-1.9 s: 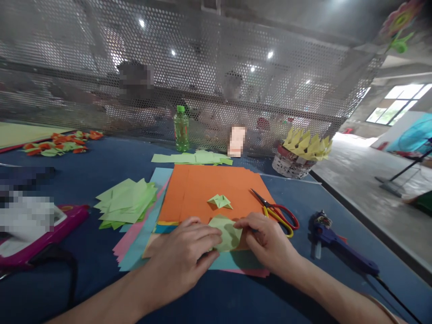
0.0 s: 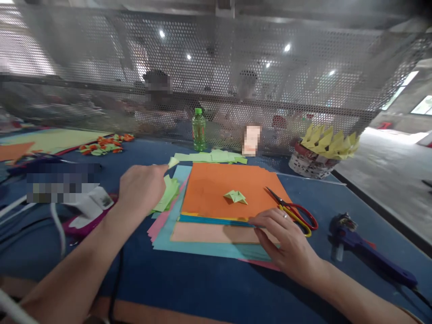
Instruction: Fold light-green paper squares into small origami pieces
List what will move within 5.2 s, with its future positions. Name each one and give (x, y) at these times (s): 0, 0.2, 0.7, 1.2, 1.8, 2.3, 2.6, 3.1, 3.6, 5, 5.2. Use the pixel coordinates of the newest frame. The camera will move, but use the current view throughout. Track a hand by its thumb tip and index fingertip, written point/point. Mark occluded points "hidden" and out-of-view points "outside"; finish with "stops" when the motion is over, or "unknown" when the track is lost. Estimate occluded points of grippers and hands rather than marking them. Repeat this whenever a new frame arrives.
light-green creased paper square: (172, 163) (165, 176) (158, 171) (158, 173) stops
light-green creased paper square: hidden hidden hidden (207, 218) (219, 217) (238, 231) (239, 229) (236, 229) (237, 228) (248, 227) (248, 227)
left hand: (163, 174)/(166, 173) (164, 176)/(160, 176) (168, 181)/(166, 189) (174, 180)/(171, 185) (200, 217)/(216, 219) (218, 225)/(236, 230) (224, 256)/(242, 255) (220, 258)/(238, 257) (221, 257)/(242, 252) (241, 265)/(248, 247) (241, 266)/(250, 249)
right hand: (259, 229)/(249, 226) (260, 230)/(248, 226) (260, 228)/(249, 227) (262, 226)/(251, 223) (260, 228)/(249, 223) (256, 240)/(250, 246) (250, 247)/(246, 250) (243, 240)/(249, 241) (247, 235)/(249, 232) (257, 249)/(258, 248) (258, 250)/(262, 246)

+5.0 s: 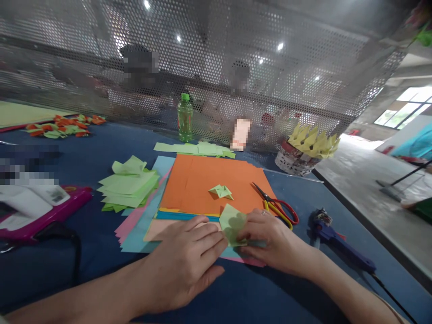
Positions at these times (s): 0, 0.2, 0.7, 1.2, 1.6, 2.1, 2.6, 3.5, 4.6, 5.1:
light-green creased paper square: (233, 224) (232, 224) (231, 222) (233, 223) (234, 222) (234, 224) (234, 227) (231, 222) (228, 230) (227, 230)
left hand: (224, 265)/(232, 245) (223, 267)/(233, 247) (223, 264)/(236, 245) (227, 273)/(238, 247) (227, 266)/(236, 245) (226, 268)/(238, 248) (223, 262)/(235, 245) (217, 249)/(227, 229) (221, 264)/(227, 243) (223, 271)/(229, 247)
right hand: (241, 246)/(242, 245) (242, 248)/(246, 244) (239, 232)/(244, 237) (246, 227)/(243, 218) (244, 219)/(242, 205) (247, 220)/(241, 208) (250, 230)/(238, 232) (246, 228)/(233, 226) (234, 243)/(236, 242) (236, 237)/(238, 238)

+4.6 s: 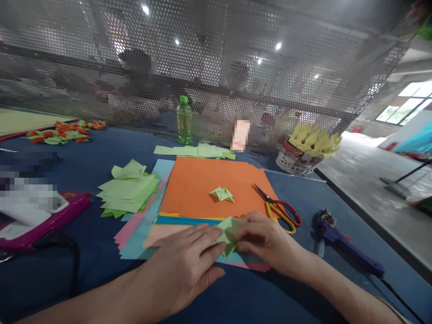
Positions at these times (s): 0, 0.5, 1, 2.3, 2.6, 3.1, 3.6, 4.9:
light-green creased paper square: (229, 234) (228, 234) (231, 235) (231, 248) (229, 231) (228, 234) stops
left hand: (223, 269)/(229, 247) (225, 277)/(231, 251) (225, 277)/(232, 254) (223, 275)/(229, 258) (209, 254)/(225, 245) (223, 268)/(230, 246) (222, 268)/(228, 250) (222, 264)/(226, 232)
right hand: (236, 247)/(238, 246) (238, 241)/(240, 242) (238, 227)/(234, 211) (246, 250)/(240, 259) (245, 240)/(235, 246) (239, 241)/(239, 242) (234, 236)/(240, 238) (235, 235)/(234, 233)

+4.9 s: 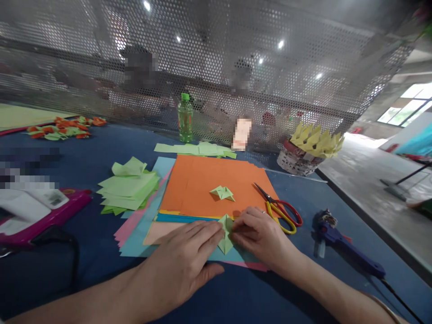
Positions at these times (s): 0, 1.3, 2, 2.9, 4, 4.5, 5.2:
left hand: (223, 263)/(227, 231) (222, 272)/(229, 233) (224, 266)/(227, 243) (220, 267)/(230, 246) (222, 266)/(226, 247) (222, 262)/(228, 244) (228, 296)/(239, 253)
right hand: (236, 234)/(235, 233) (236, 235)/(233, 233) (236, 236)/(233, 234) (237, 236)/(234, 233) (250, 232)/(222, 222) (242, 228)/(235, 236) (244, 244)/(242, 246)

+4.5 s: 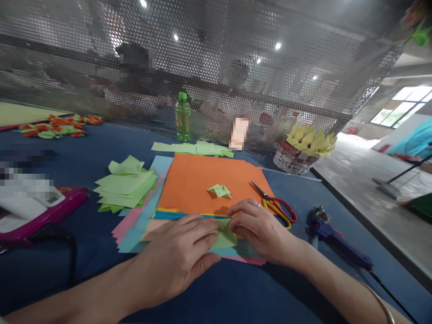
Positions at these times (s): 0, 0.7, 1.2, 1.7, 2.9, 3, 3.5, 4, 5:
light-green creased paper square: (225, 235) (226, 232) (226, 232) (226, 232) (228, 232) (228, 233) (225, 237) (227, 245) (231, 248)
left hand: (219, 257)/(224, 240) (224, 289)/(235, 248) (224, 290)/(235, 252) (223, 292)/(236, 251) (225, 298)/(236, 251) (225, 297)/(236, 251) (222, 294)/(231, 256) (219, 281)/(230, 253) (226, 317)/(234, 262)
right hand: (238, 224)/(232, 232) (240, 240)/(238, 241) (236, 237)/(239, 237) (239, 235)/(242, 237) (247, 225)/(241, 227) (247, 223)/(240, 225) (233, 228)/(227, 219) (242, 246)/(228, 235) (247, 251)/(241, 254)

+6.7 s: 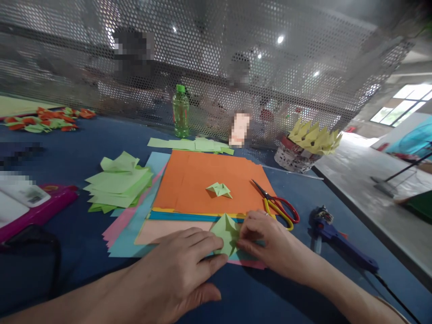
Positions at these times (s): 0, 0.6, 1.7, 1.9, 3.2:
left hand: (225, 297)/(231, 263) (231, 315)/(241, 257) (231, 315)/(234, 263) (230, 310)/(234, 263) (218, 276)/(228, 261)
right hand: (240, 242)/(246, 245) (239, 242)/(246, 245) (247, 234)/(244, 228) (241, 225)/(238, 222) (248, 240)/(239, 246)

